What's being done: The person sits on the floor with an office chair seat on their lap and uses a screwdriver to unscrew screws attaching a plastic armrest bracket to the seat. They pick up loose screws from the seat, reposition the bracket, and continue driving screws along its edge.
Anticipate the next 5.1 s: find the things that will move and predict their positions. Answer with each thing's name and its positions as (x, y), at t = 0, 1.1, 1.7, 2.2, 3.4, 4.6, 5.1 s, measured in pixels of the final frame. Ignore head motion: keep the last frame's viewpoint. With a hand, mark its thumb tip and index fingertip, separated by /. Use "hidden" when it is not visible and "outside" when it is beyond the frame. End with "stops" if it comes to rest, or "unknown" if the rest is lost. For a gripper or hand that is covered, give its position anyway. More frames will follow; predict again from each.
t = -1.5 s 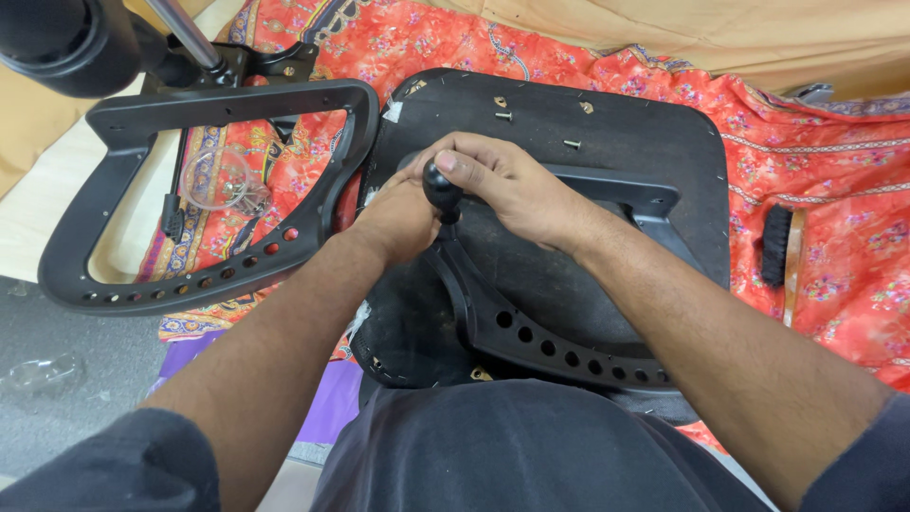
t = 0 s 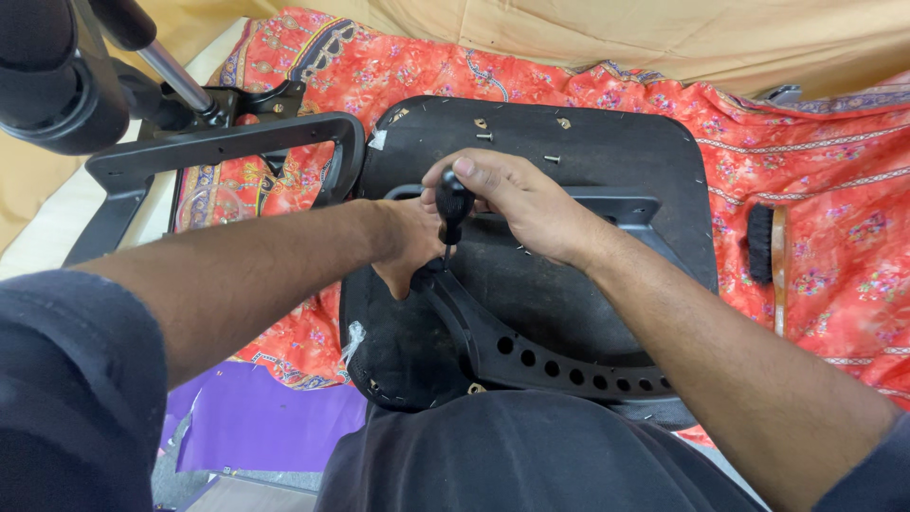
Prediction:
black-handled screwdriver: (452, 210) (444, 234) (432, 240) (438, 234) (446, 234) (451, 244) (441, 261)
left hand: (394, 293)/(437, 257) (388, 308)/(443, 276) (388, 307)/(409, 280) (386, 308)/(433, 270) (397, 296)/(442, 271) (415, 300)/(442, 272) (425, 291)/(442, 265)
right hand: (462, 162)/(430, 184) (454, 195)/(408, 217) (424, 233)/(399, 229) (447, 200)/(412, 214) (455, 202)/(411, 220) (462, 216)/(419, 232) (435, 247)/(422, 245)

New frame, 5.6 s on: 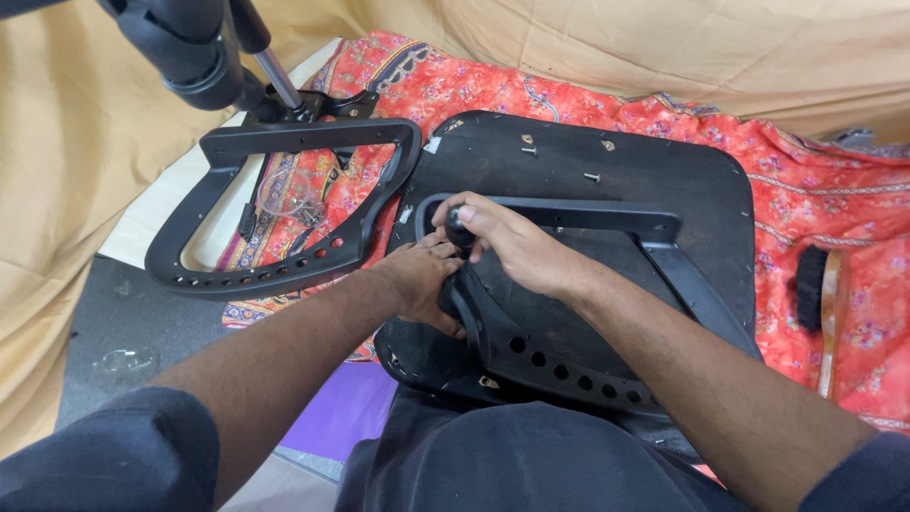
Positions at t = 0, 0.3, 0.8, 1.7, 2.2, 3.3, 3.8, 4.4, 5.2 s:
black-handled screwdriver: (461, 232) (458, 229) (481, 236) (467, 231) (471, 228) (467, 236) (467, 221) stops
right hand: (465, 212)/(438, 224) (459, 207)/(435, 218) (481, 197)/(473, 207) (475, 197)/(462, 208) (481, 197)/(456, 212) (470, 213)/(450, 225) (476, 186)/(438, 208) (483, 182)/(441, 199) (477, 188)/(440, 212)

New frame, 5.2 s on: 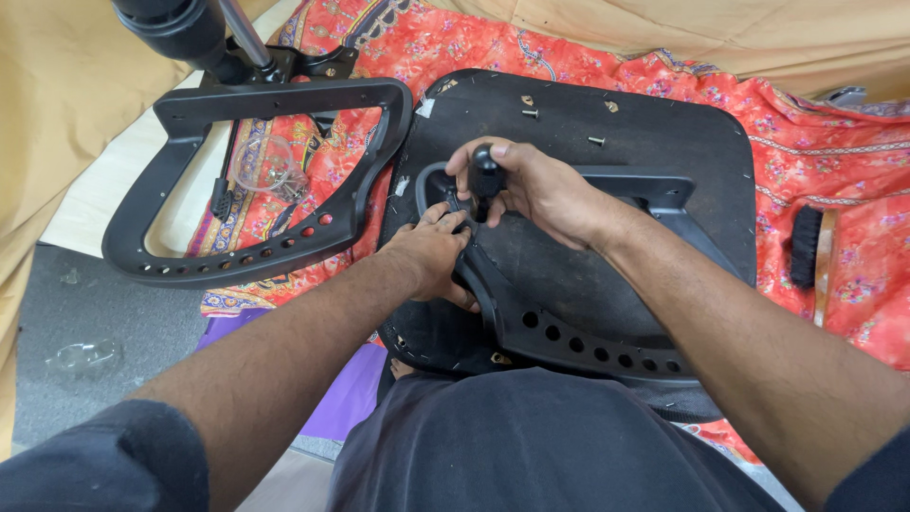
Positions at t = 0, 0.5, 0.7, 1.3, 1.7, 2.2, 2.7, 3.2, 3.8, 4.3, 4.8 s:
black-handled screwdriver: (483, 183) (470, 191) (474, 189) (585, 114) (526, 224) (550, 268) (553, 240) (599, 271) (576, 289) (637, 213) (639, 261)
black plastic armrest with holes: (529, 319) (530, 320) (530, 318) (529, 316) (537, 313) (540, 315) (545, 286) (486, 251) (480, 234) stops
left hand: (474, 317)/(465, 231) (476, 316)/(465, 232) (476, 316)/(463, 235) (470, 315)/(471, 234) (463, 272)/(438, 217) (492, 246)/(469, 244) (532, 268)/(499, 237) (461, 226)/(456, 205) (462, 241)/(430, 232) (451, 248)/(438, 255) (465, 254)/(441, 257)
right hand: (493, 142)/(450, 171) (459, 161)/(435, 184) (467, 158)/(443, 171) (612, 52)/(574, 72) (515, 244)/(509, 236) (494, 232)/(494, 235) (511, 197)/(522, 203) (531, 252)/(528, 251) (516, 287)/(517, 278) (594, 204)/(607, 213) (566, 235)/(570, 232)

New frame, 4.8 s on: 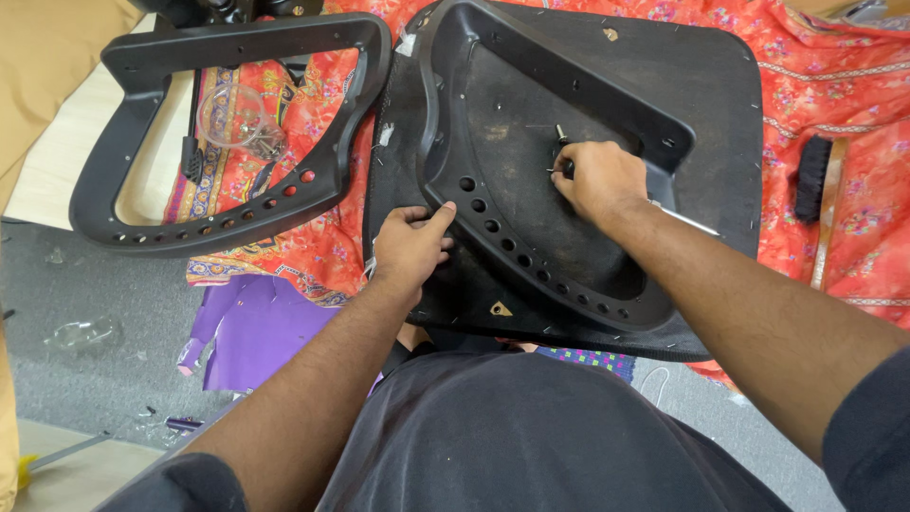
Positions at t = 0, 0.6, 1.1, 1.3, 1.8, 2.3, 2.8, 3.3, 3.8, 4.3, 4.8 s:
black-handled screwdriver: (633, 199) (600, 183) (619, 250) (615, 263) (589, 284) (558, 279) (565, 274) (577, 238) (551, 223) (552, 236) (537, 237)
black plastic armrest with holes: (466, 185) (458, 183) (450, 176) (449, 176) (449, 160) (488, 124) (487, 122) (470, 114) (474, 101) (466, 97) (470, 91)
small silver screw: (552, 171) hidden hidden hidden hidden hidden hidden hidden (480, 199) (473, 198) (470, 189)
left hand: (451, 207)/(427, 214) (495, 247)/(469, 260) (505, 254)/(498, 281) (515, 270)/(497, 286) (486, 271)/(477, 260) (466, 235)/(452, 216) (471, 248)/(439, 222) (444, 230)/(420, 198) (426, 199)/(415, 208) (438, 218)/(439, 199) (436, 202)/(438, 198)
right hand: (556, 178)/(560, 175) (571, 188)/(573, 179) (551, 264)/(530, 261) (540, 263)/(526, 266) (512, 268)/(500, 267) (487, 248)/(479, 243) (487, 245)/(477, 237) (516, 185)/(518, 186) (480, 206)/(483, 201) (478, 202)/(476, 196) (474, 193)/(473, 185)

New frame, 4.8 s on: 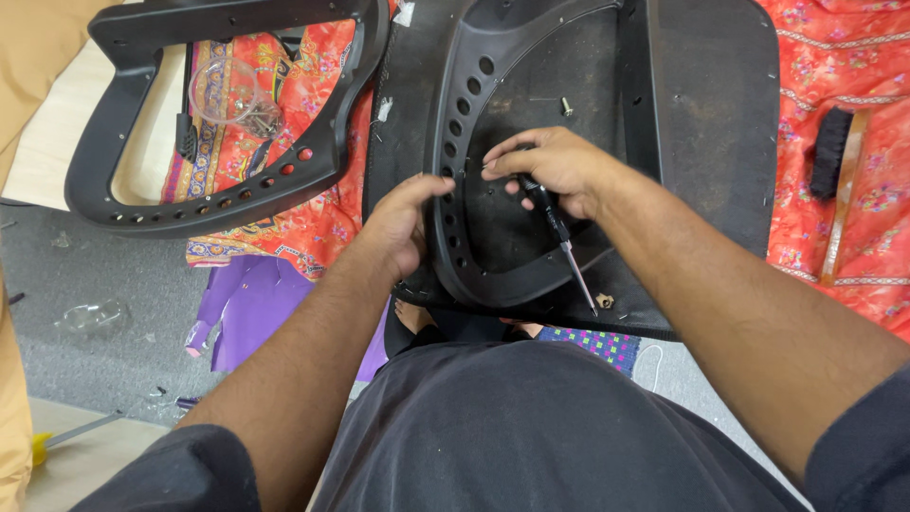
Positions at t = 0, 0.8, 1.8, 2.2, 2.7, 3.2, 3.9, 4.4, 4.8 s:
black-handled screwdriver: (552, 220) (597, 181) (542, 216) (540, 213) (539, 217) (540, 214) (517, 183) stops
small silver screw: (483, 169) (512, 133) (462, 169) (461, 173) stops
right hand: (487, 174)/(486, 166) (524, 132)/(518, 129) (465, 170)/(468, 168) (464, 169)/(465, 167) (461, 168)/(465, 172) (458, 168)/(467, 170) (464, 175)/(463, 168) (465, 174)/(469, 172) (460, 175)/(470, 172)

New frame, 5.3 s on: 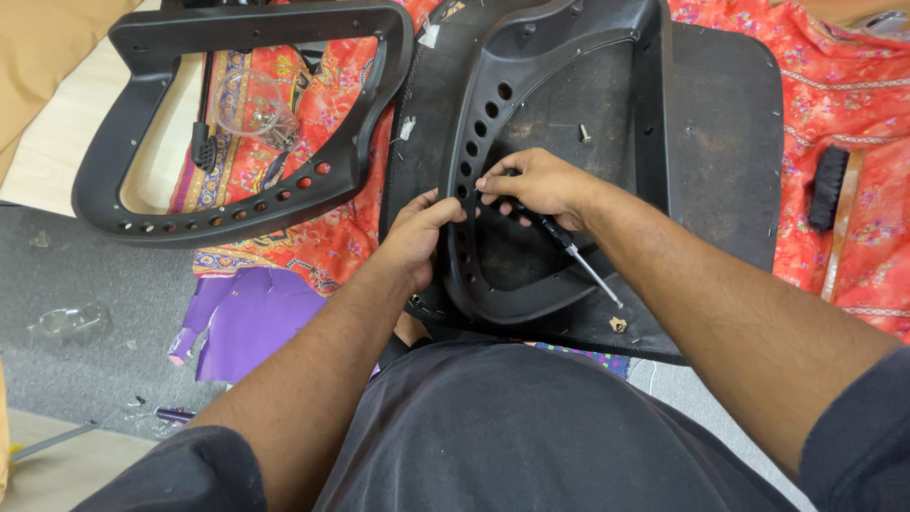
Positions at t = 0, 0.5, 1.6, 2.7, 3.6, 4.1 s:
black-handled screwdriver: (556, 233) (556, 238) (564, 188) (589, 135) (582, 132) (572, 132)
left hand: (465, 210)/(469, 195) (461, 213)/(467, 198) (455, 212)/(460, 201) (479, 207)/(432, 134) stops
right hand: (480, 188)/(482, 195) (475, 194)/(479, 199) (520, 146)/(517, 121) (606, 108)/(629, 83) (596, 107)/(617, 77) (580, 114)/(600, 71)

